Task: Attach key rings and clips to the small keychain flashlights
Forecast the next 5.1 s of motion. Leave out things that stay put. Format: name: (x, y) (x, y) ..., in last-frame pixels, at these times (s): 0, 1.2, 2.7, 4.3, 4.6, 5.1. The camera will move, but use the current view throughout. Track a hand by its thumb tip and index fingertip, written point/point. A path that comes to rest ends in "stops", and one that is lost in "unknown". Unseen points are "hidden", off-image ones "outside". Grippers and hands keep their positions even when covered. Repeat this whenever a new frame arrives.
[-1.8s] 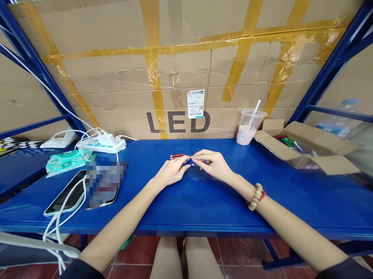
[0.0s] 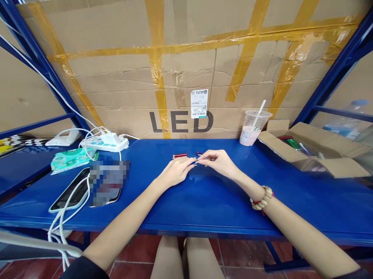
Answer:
blue keychain flashlight: (193, 164) (196, 166) (193, 163) (180, 160) (184, 163) hidden
metal clip with blue cap: hidden (200, 163) (197, 163) (181, 150) (185, 153) (188, 153)
left hand: (194, 165)/(197, 162) (195, 168)/(200, 166) (195, 163)/(199, 165) (184, 148)/(186, 153) (188, 153)/(190, 157) (189, 155)/(193, 159)
right hand: (198, 162)/(198, 161) (198, 164)/(203, 174) (201, 163)/(197, 162) (215, 157)/(215, 158) (215, 159)/(215, 160) (211, 159)/(215, 159)

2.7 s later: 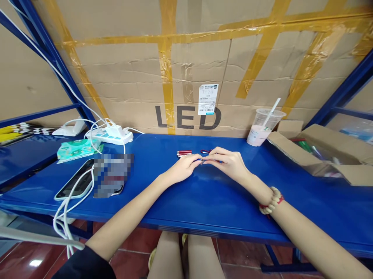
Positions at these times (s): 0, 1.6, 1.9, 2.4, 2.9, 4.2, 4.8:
blue keychain flashlight: (199, 160) (187, 156) (187, 160) hidden hidden (181, 155) (188, 156)
metal clip with blue cap: (203, 160) (188, 146) (191, 150) (191, 150) hidden (190, 153) (194, 155)
left hand: (202, 161)/(205, 163) (191, 144)/(192, 149) (194, 149)/(196, 154) (195, 152)/(199, 156) unknown
right hand: (208, 161)/(203, 160) (222, 155)/(221, 156) (221, 158)/(221, 158) (217, 157)/(221, 157) (202, 154)/(208, 151) (198, 164)/(195, 158) (200, 161)/(198, 160)

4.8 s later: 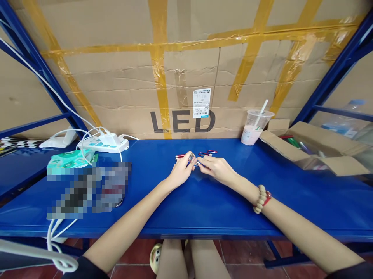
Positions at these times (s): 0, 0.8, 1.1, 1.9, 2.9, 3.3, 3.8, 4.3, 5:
blue keychain flashlight: (190, 161) (197, 160) (197, 158) hidden (158, 164) stops
metal clip with blue cap: (194, 159) (201, 156) (201, 156) (165, 151) (166, 156) stops
left hand: (198, 158)/(194, 163) (201, 161)/(200, 168) (199, 158)/(198, 164) (166, 151)/(166, 152) (189, 164)/(191, 158) (183, 157)/(184, 155) (186, 161)/(185, 159) (189, 164)/(184, 163) (188, 163)/(185, 163)
right hand: (200, 165)/(198, 164) (203, 160)/(199, 155) (203, 160)/(199, 154) (205, 162)/(199, 155) (205, 165)/(199, 163) (204, 166)/(199, 165) (204, 167)/(198, 167) stops

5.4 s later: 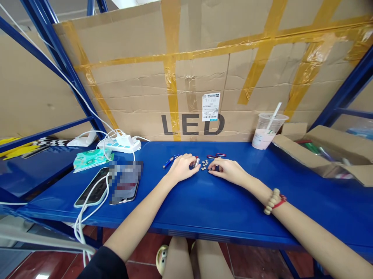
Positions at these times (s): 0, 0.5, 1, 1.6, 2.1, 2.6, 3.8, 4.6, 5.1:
left hand: (199, 165)/(193, 167) (201, 165)/(199, 163) (204, 168)/(204, 165) (204, 168)/(204, 165) (204, 168)/(204, 165) (204, 168)/(204, 165) (204, 169)/(200, 165) (206, 171)/(199, 166) (204, 170)/(202, 167)
right hand: (210, 171)/(209, 170) (212, 164)/(210, 164) (211, 164)/(207, 162) (210, 166)/(205, 164) (208, 168)/(205, 166) (209, 167)/(206, 165) (209, 171)/(208, 169) (214, 167)/(211, 167) (210, 166)/(207, 167)

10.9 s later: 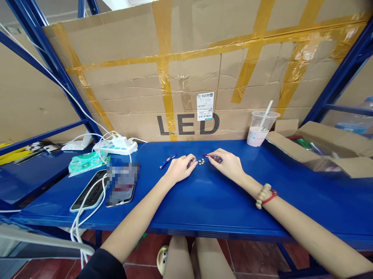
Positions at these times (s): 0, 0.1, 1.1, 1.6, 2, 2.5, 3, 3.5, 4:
right hand: (211, 157)/(208, 156) (210, 159)/(207, 157) (216, 160)/(214, 159) (215, 160)/(213, 159) (215, 160)/(213, 160) stops

